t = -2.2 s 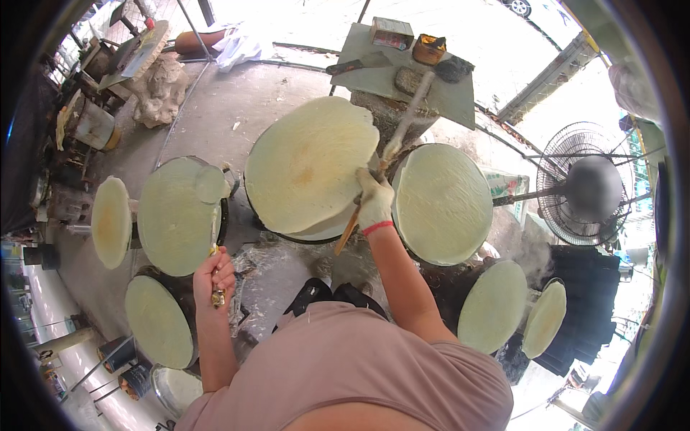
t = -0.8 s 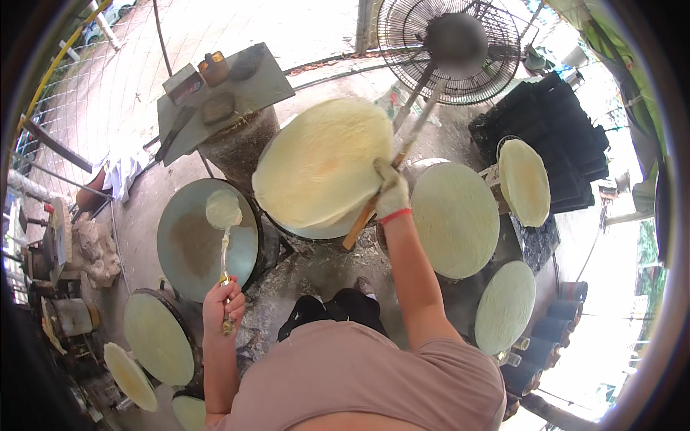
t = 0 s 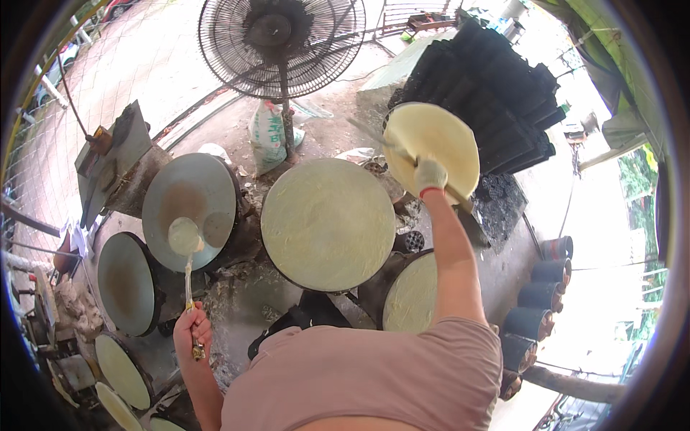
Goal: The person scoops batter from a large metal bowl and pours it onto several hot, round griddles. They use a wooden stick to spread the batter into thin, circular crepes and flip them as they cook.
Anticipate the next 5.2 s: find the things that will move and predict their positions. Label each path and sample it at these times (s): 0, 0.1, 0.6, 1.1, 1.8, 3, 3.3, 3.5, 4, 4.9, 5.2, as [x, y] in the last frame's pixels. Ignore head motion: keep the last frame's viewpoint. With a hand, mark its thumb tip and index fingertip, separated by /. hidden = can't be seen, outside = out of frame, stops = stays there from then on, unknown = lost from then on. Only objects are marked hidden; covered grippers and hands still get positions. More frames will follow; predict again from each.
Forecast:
metal ladle with yellow handle: [189, 278] [187, 282] [179, 392] outside outside [147, 285] [185, 206] [198, 194] [172, 187] [143, 221] [127, 216]
long spreader blade with wooden handle: [408, 158] [406, 178] [223, 249] outside outside [212, 283] [244, 217] [241, 226] [209, 212] [191, 205] [205, 199]
left hand: [191, 309]/[197, 303] [193, 316]/[197, 308] [198, 405]/[200, 398] outside outside [163, 313]/[161, 313] [193, 240]/[188, 239] [194, 228]/[192, 225] [165, 218]/[162, 214] [133, 258]/[131, 242] [130, 256]/[126, 246]
right hand: [419, 164]/[419, 161] [412, 179]/[414, 176] [240, 261]/[229, 245] outside outside [231, 290]/[227, 282] [242, 232]/[247, 222] [240, 246]/[246, 236] [208, 223]/[212, 220] [200, 217]/[203, 213] [206, 208]/[212, 201]

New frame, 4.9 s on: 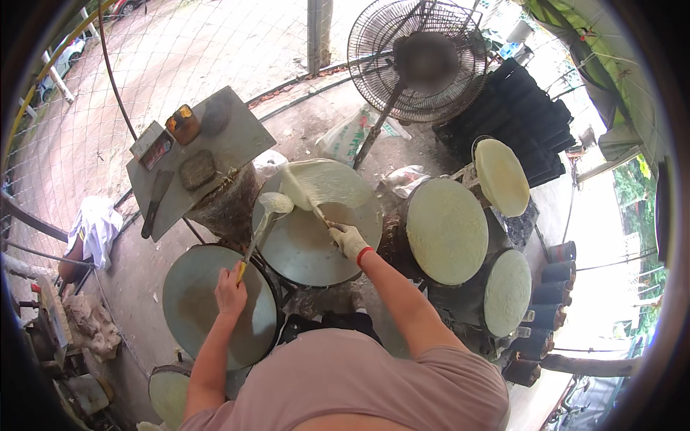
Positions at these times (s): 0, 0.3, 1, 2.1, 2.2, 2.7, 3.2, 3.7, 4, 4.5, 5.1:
metal ladle with yellow handle: [257, 235] [234, 229] [243, 273] [310, 311] [312, 311] [263, 330] [220, 390] [252, 382] [297, 368] [338, 341] [313, 331]
long spreader blade with wooden handle: [322, 218] [343, 212] [318, 218] [348, 244] [359, 231] [330, 298] [312, 297] [342, 283] [367, 263] [368, 291] [384, 249]
left hand: [238, 282]/[237, 262] [242, 281]/[235, 269] [271, 302]/[268, 298] [334, 354]/[322, 348] [333, 355]/[321, 348] [301, 374]/[293, 365] [256, 415]/[253, 407] [283, 407]/[282, 403] [324, 390]/[325, 386] [360, 368]/[357, 361] [331, 361]/[329, 355]
right hand: [339, 231]/[336, 227] [349, 223]/[350, 214] [338, 222]/[333, 222] [363, 233]/[359, 236] [370, 228]/[365, 230] [340, 307]/[333, 304] [310, 304]/[311, 303] [340, 300]/[339, 301] [374, 284]/[373, 279] [383, 288]/[381, 283] [380, 259]/[378, 250]

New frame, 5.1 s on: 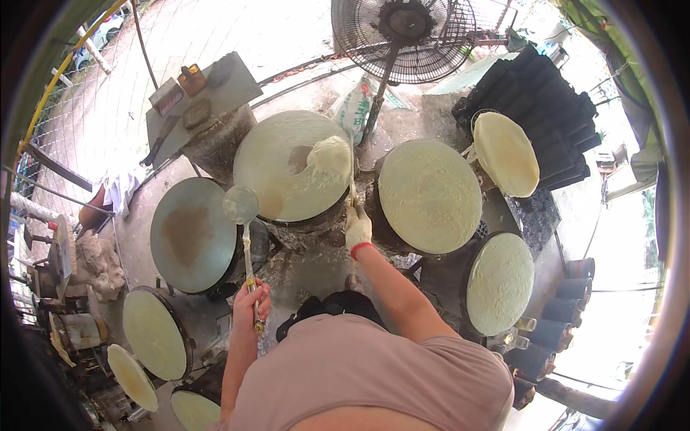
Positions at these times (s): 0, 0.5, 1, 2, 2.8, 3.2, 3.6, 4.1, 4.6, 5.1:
metal ladle with yellow handle: [247, 250] [272, 240] [268, 237] [216, 234] [172, 225] [165, 234] [159, 252] [142, 266] [151, 295] [180, 300]
long spreader blade with wooden handle: [354, 199] [335, 175] [328, 184] [316, 210] [237, 226] [230, 229] [208, 229] [204, 225] [185, 232] [208, 234]
left hand: [258, 287]/[258, 281] [276, 274]/[279, 273] [283, 258]/[281, 262] [237, 270]/[237, 265] [178, 255]/[174, 250] [169, 271]/[162, 255] [163, 288]/[156, 272] [160, 298]/[155, 291] [174, 310]/[176, 311] [206, 323]/[203, 324]
right hand: [347, 208]/[349, 201] [344, 181]/[343, 178] [341, 190]/[337, 190] [321, 222]/[317, 215] [233, 233]/[238, 228] [223, 236]/[225, 229] [211, 234]/[215, 229] [209, 227]/[212, 224] [199, 229]/[201, 229] [212, 220]/[218, 224]

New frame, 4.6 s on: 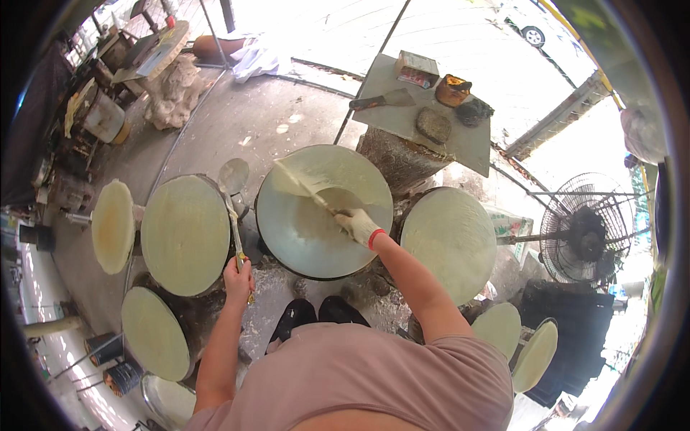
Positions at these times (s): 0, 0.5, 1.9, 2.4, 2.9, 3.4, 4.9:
metal ladle with yellow handle: [234, 223] [257, 252] [220, 298] [184, 326] [204, 336] [273, 330] [267, 308]
long spreader blade with wooden handle: [325, 205] [346, 232] [293, 295] [302, 283] [306, 293] [367, 272] [364, 259]
left hand: [247, 262]/[248, 263] [267, 298]/[260, 293] [234, 346]/[230, 336] [203, 365]/[204, 358] [224, 371]/[222, 363] [285, 367]/[286, 361] [268, 340]/[270, 335]
right hand: [343, 220]/[340, 217] [365, 228]/[362, 233] [299, 304]/[296, 300] [293, 289]/[297, 286] [311, 299]/[313, 295] [370, 285]/[371, 282] [366, 265]/[367, 258]

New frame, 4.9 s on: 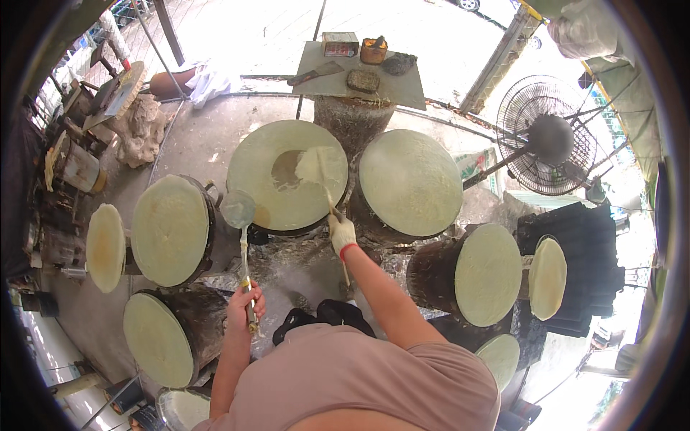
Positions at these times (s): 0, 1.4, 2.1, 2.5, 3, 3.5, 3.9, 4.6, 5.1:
metal ladle with yellow handle: [244, 256] [272, 234] [251, 277] [180, 355] [165, 414] [169, 427] [167, 412] [143, 354] [160, 394]
long spreader blade with wooden handle: [332, 210] [342, 220] [333, 201] [248, 237] [155, 296] [117, 310] [158, 281] [205, 193] [90, 223]
thin round crepe: [157, 339] [157, 339] [157, 339] [157, 339] [160, 347] [140, 358] [155, 326] [172, 235] [99, 259]
left hand: [251, 290]/[252, 285] [290, 252]/[288, 255] [265, 296]/[269, 295] [203, 368]/[203, 364] [179, 419]/[178, 416] [181, 430]/[180, 427] [176, 414]/[177, 412] [153, 369]/[154, 363] [170, 400]/[170, 395]
right hand: [335, 214]/[335, 210] [342, 230]/[338, 230] [336, 206]/[333, 208] [249, 255]/[251, 251] [159, 306]/[166, 297] [126, 326]/[125, 320] [160, 287]/[162, 282] [200, 206]/[209, 200] [92, 241]/[95, 235]

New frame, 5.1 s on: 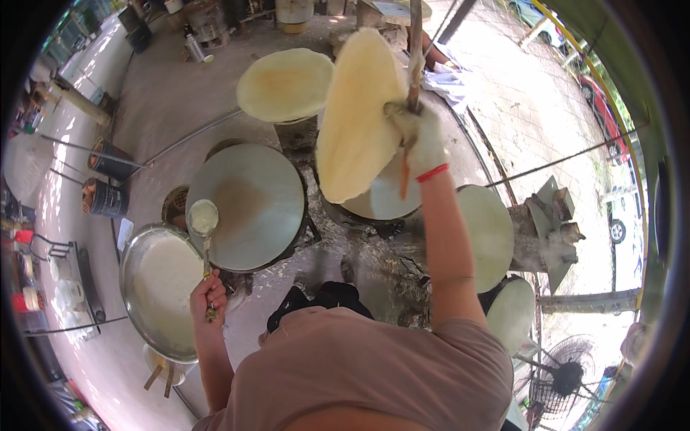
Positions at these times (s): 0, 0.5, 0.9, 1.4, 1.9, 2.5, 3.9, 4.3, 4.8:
metal ladle with yellow handle: [206, 256] [180, 267] [176, 257] [198, 241] [210, 346] [231, 413] [198, 363] [180, 329] [139, 312]
long spreader blade with wooden handle: [413, 97] [303, 2] [286, 105] [234, 171] [216, 382] [276, 417] [217, 356] [198, 277] [168, 304]
thin round crepe: [359, 115] [312, 51] [292, 82] stops
left hand: [210, 273]/[216, 269] [188, 283]/[193, 278] [185, 275]/[190, 270] [202, 265]/[210, 259] [224, 367]/[230, 362] [248, 429]/[249, 420] [214, 375]/[218, 371] [195, 340]/[196, 342] [151, 323]/[151, 328]
right hand: [395, 108]/[394, 104] [320, 21]/[322, 16] [301, 104]/[300, 105] [248, 179]/[248, 163] [233, 368]/[219, 356] [299, 248]/[301, 252] [224, 362]/[213, 353] [202, 281]/[211, 277] [163, 301]/[168, 303]

